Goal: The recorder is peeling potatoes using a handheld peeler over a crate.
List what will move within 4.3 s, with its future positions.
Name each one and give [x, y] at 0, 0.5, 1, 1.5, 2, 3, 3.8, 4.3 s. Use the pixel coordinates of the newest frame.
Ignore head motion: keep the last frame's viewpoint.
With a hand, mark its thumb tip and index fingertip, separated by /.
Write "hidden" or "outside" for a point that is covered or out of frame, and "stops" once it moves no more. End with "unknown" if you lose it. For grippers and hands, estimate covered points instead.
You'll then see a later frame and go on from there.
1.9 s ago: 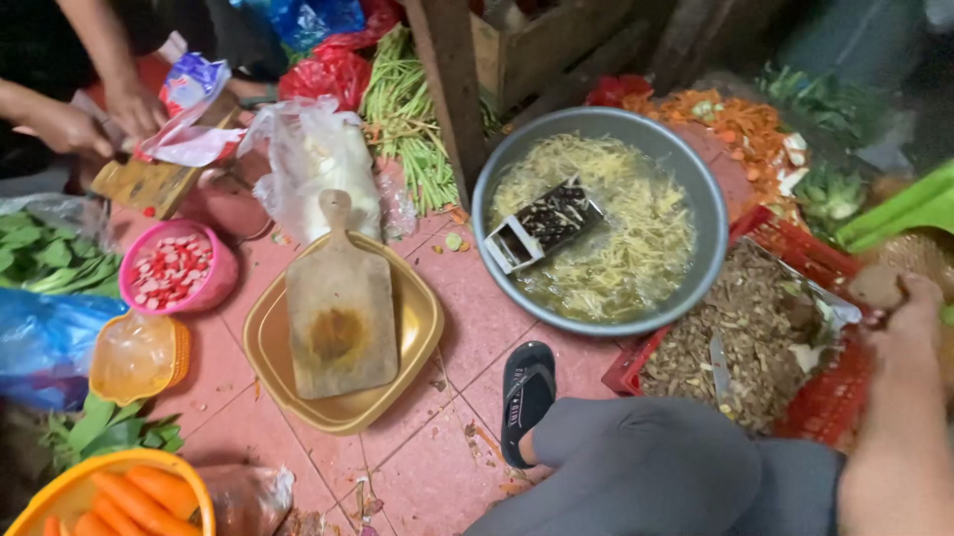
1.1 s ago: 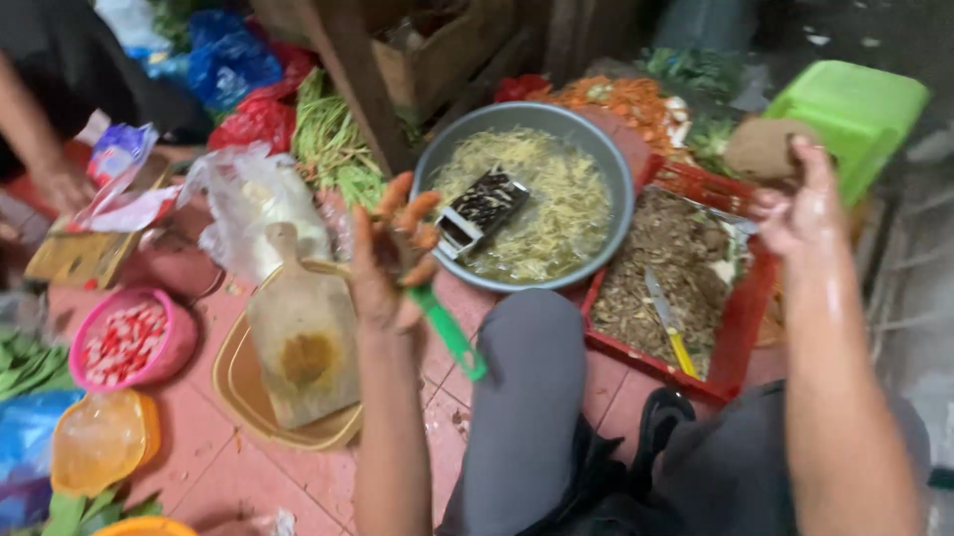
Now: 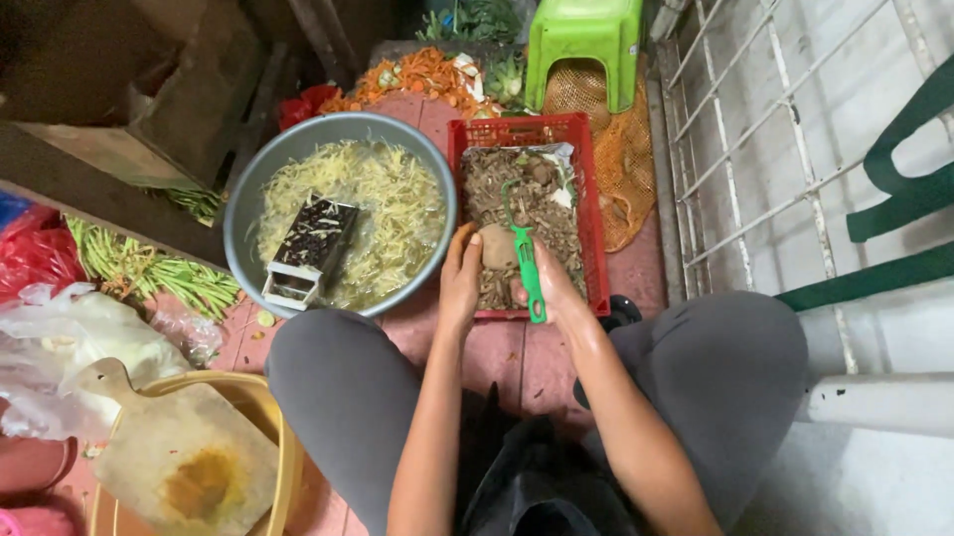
green handheld peeler: [526, 262] [535, 289] [567, 252] [464, 256] [429, 276] [430, 261] [434, 264] [436, 255]
potato: [496, 246] [498, 302] [474, 301] stops
left hand: [472, 239]/[469, 223] [492, 292]/[489, 288] [466, 319]/[458, 314] [515, 358]/[503, 351] [564, 402]/[556, 395] [584, 413]/[572, 399] stops
right hand: [537, 236]/[522, 255] [544, 260]/[528, 282] [572, 256]/[564, 255] [476, 267]/[475, 261] [435, 258]/[442, 255] [437, 244]/[445, 251] [436, 247]/[448, 250] [457, 254]/[454, 251]

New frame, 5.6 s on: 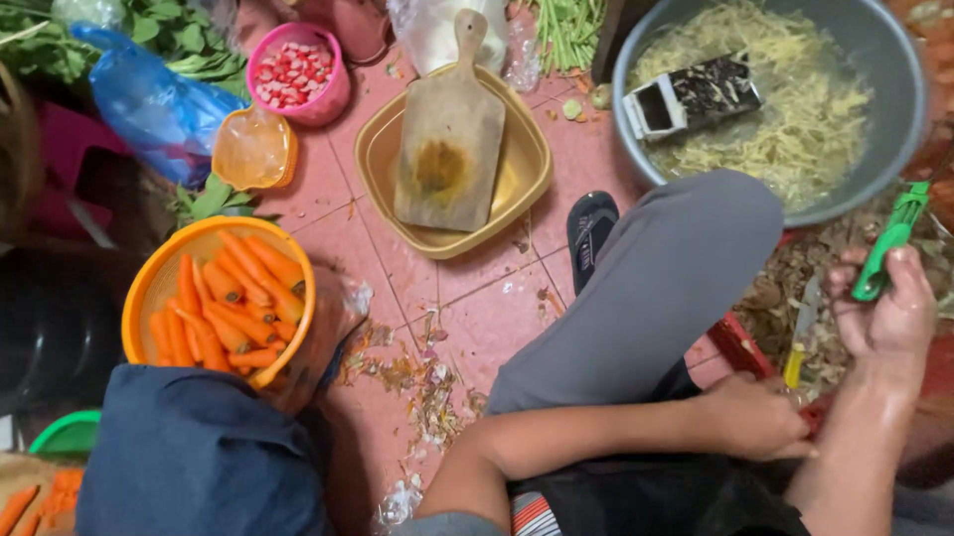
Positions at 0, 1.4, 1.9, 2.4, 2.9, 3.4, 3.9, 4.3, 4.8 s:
green handheld peeler: [891, 241] [864, 283] outside outside outside outside outside outside outside
left hand: [807, 456]/[783, 430] [856, 313]/[874, 301] outside outside outside outside outside outside outside
right hand: [901, 253]/[882, 255] [874, 353]/[882, 341] outside outside outside outside outside outside outside

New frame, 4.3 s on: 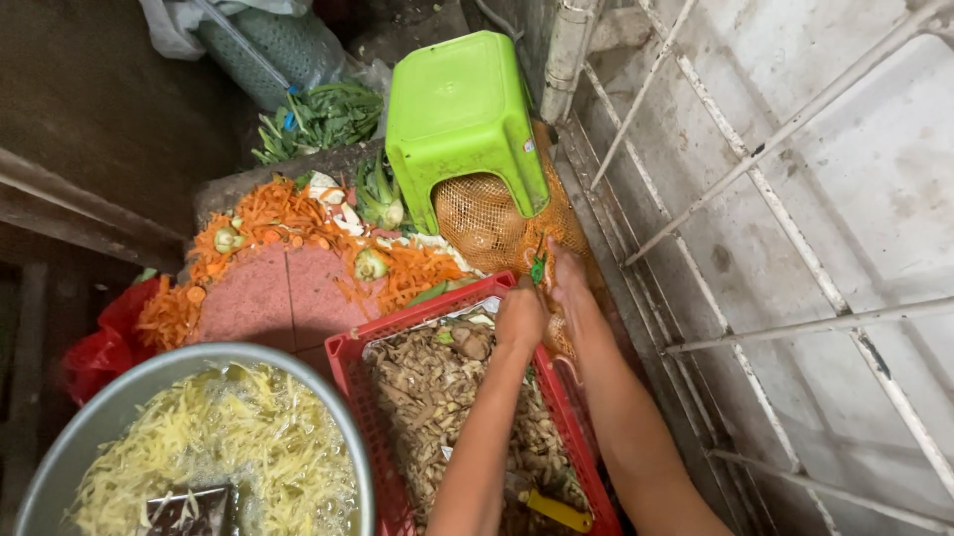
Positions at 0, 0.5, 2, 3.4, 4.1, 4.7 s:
green handheld peeler: [538, 268] [533, 261] [531, 260] [389, 480] [375, 471] [379, 471]
orange mesh sack of potatoes: [537, 246] [539, 240] [535, 249] [540, 275] stops
left hand: [538, 288]/[529, 289] [525, 276]/[529, 281] [517, 274]/[528, 277] [516, 495]/[483, 479] [349, 485]/[349, 478] [353, 499]/[335, 485]
right hand: [550, 236]/[540, 243] [556, 245]/[544, 257] [556, 243]/[550, 244] [376, 472]/[403, 458] [411, 476]/[407, 459] [413, 489]/[414, 470]

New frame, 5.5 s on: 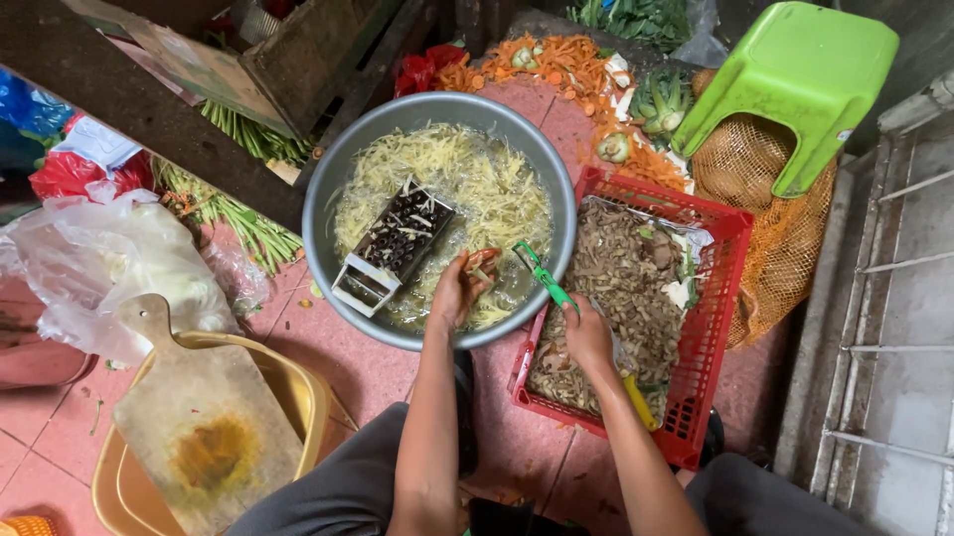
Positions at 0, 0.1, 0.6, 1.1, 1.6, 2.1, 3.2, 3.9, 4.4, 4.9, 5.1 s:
green handheld peeler: [546, 277] [546, 278] [550, 277] [592, 255] [594, 254] [595, 256] [510, 242] [508, 248] [521, 214] [632, 236] [660, 260]
left hand: [464, 253]/[482, 254] [471, 258]/[486, 255] [489, 247]/[475, 250] [477, 227]/[496, 241] [483, 247]/[498, 250] [466, 243]/[454, 257] [468, 268]/[465, 263] [464, 275]/[464, 268] [461, 277]/[462, 271] [482, 273]/[484, 267] [483, 272]/[485, 264]
right hand: [567, 303]/[569, 296] [568, 304]/[569, 296] [579, 303]/[575, 299] [621, 288]/[610, 292] [622, 287]/[610, 286] [624, 290]/[611, 287] [538, 251]/[543, 245] [544, 244]/[542, 244] [535, 238]/[539, 237] [634, 267]/[642, 260] [643, 282]/[646, 279]

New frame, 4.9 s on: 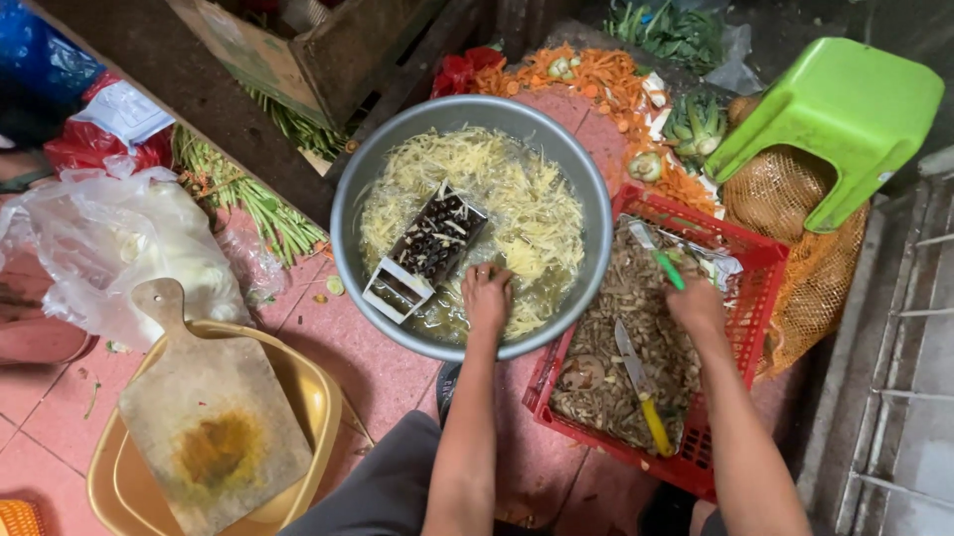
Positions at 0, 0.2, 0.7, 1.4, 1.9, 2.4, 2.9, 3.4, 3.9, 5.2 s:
green handheld peeler: [662, 261] [689, 287] [681, 295] [701, 304] [755, 331] [665, 336] [707, 335] [734, 332] [746, 325] [637, 400]
potato: [584, 372] [584, 372] [584, 372] [584, 372] [584, 372] [584, 372] [584, 372] [570, 372] [635, 380] [603, 391]
left hand: [508, 284]/[510, 279] [508, 282]/[511, 275] [502, 274]/[502, 269] [534, 297]/[539, 291] [608, 354]/[601, 340] [592, 318]/[632, 312] [598, 314]/[611, 309] [581, 381]/[578, 360] [636, 374]/[633, 362] [582, 350]/[603, 359]
right hand: [663, 291]/[669, 285] [670, 307]/[672, 305] [656, 319]/[648, 314] [669, 327]/[662, 322] [713, 339]/[709, 346] [639, 363]/[642, 360] [675, 357]/[663, 364] [718, 345]/[709, 346] [745, 358]/[744, 347] [645, 425]/[661, 420]

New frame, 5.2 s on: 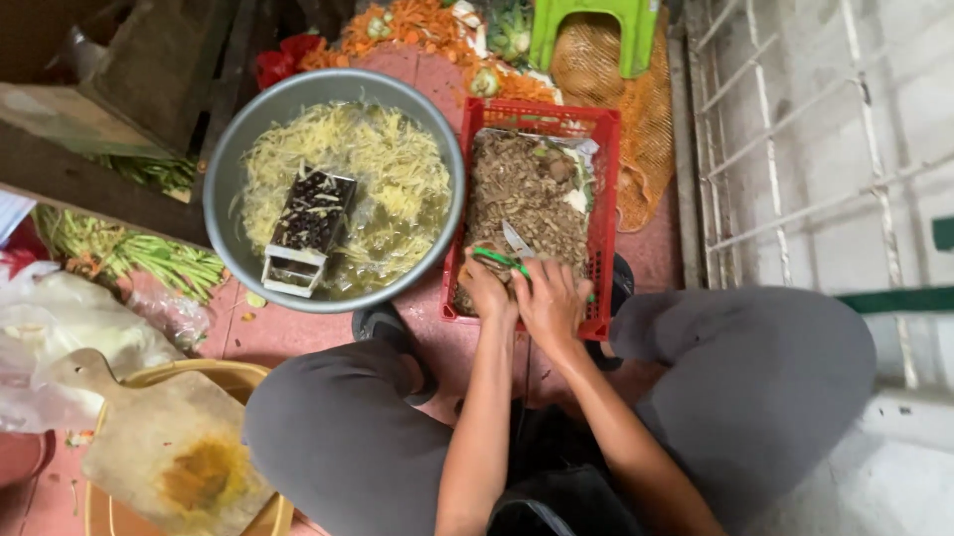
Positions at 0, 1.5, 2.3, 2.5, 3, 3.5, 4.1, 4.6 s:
green handheld peeler: [502, 261] [501, 255] [511, 245] [515, 249] [499, 262] [520, 242] [529, 237] [490, 266]
left hand: [462, 249]/[482, 249] [461, 247]/[481, 249] [457, 248]/[485, 254] [460, 247]/[487, 254] [464, 249]/[488, 256] [456, 247]/[478, 247] [475, 251]/[483, 251] [448, 255]/[465, 257]
right hand: [516, 276]/[526, 267] [510, 265]/[517, 258] [518, 258]/[526, 252] [524, 259]/[532, 253] [515, 262]/[522, 257] [528, 256]/[533, 245] [534, 251]/[541, 244] [505, 273]/[508, 265]

